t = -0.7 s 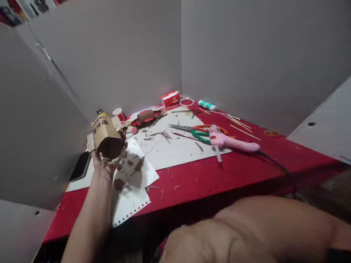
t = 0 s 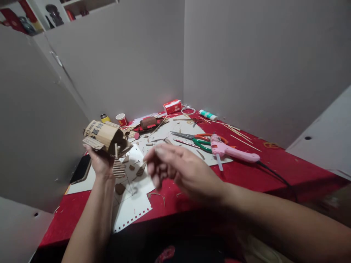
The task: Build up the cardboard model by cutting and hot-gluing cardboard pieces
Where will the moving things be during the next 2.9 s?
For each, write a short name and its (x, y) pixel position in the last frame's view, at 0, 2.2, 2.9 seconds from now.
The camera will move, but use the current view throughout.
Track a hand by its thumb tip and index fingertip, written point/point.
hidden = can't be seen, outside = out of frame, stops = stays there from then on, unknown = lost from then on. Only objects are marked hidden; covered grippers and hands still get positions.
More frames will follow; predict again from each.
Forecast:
right hand: (153, 151)/(146, 169) (148, 122)/(143, 116) (139, 154)/(126, 134)

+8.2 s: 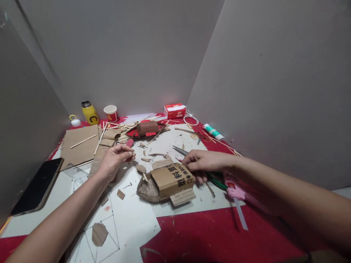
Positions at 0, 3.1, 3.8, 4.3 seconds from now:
rectangular cardboard piece: (110, 137) (105, 121) (142, 130) (142, 162)
left hand: (136, 153)/(132, 152) (100, 130)/(94, 127) (138, 139)/(136, 137) (137, 162)/(133, 177)

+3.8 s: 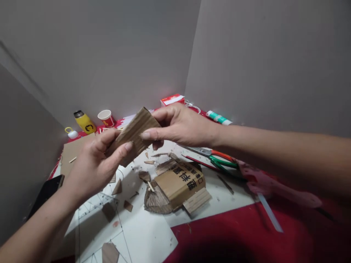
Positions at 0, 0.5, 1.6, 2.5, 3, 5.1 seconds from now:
rectangular cardboard piece: (134, 136) (141, 173) (116, 143) (125, 130) hidden (126, 160)
pink hot glue gun: (274, 186) (274, 186) (274, 186) (274, 186) (274, 186) (260, 141)
left hand: (131, 147)/(130, 145) (132, 178)/(132, 196) (106, 154)/(111, 156) (107, 153)/(112, 146) unknown
right hand: (141, 141)/(142, 140) (134, 175)/(135, 176) (143, 162)/(158, 160) (132, 140)/(138, 132) (141, 143)/(146, 143) (257, 153)/(261, 155)

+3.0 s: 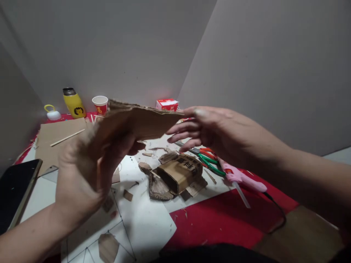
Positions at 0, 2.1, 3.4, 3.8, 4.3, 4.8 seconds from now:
pink hot glue gun: (239, 177) (240, 142) hidden (209, 140) (212, 144) (212, 144)
small stick with cardboard tip: (147, 169) (147, 169) (149, 170) (153, 173) (155, 176) (159, 181)
right hand: (182, 115)/(173, 122) (236, 150)/(238, 153) unknown

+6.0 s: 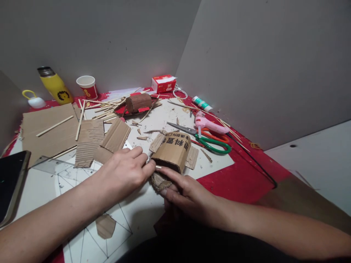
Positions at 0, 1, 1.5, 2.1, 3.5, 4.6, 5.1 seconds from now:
cardboard boat model: (171, 157) (168, 158) (202, 172) stops
rectangular cardboard piece: (115, 136) (115, 136) (115, 136) (117, 134) (209, 236) (168, 175) (190, 142)
small stick with cardboard tip: (156, 167) (86, 126) (80, 131) (72, 140) stops
left hand: (144, 169)/(147, 169) (81, 126)/(76, 130) unknown
right hand: (161, 191)/(148, 169) (175, 205)/(157, 179) (234, 143)/(228, 142) (236, 131)/(229, 119) (252, 262)/(216, 233) (192, 185)/(192, 190) (232, 185)/(219, 184)

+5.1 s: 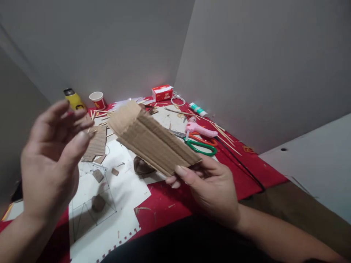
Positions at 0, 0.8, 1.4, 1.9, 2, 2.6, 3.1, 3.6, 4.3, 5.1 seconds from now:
rectangular cardboard piece: (152, 141) (107, 144) (118, 150) (121, 163) (122, 163) (128, 169) (129, 169) (133, 174) (143, 187) (135, 204)
green and orange scissors: (193, 142) (188, 140) (210, 124) (206, 173) (205, 180) (195, 191) (192, 194) (195, 196) (195, 200) (186, 206)
left hand: (102, 140)/(78, 99) (124, 161)/(117, 152) (123, 159)/(120, 149) (123, 174)/(125, 154) (124, 177)/(126, 156) (131, 188)/(133, 163) (131, 186)/(134, 166) (135, 190)/(143, 178) (143, 201)/(154, 190) (132, 220)/(130, 225)
right hand: (170, 168)/(169, 170) (204, 148)/(202, 147) (209, 143)/(203, 140) unknown

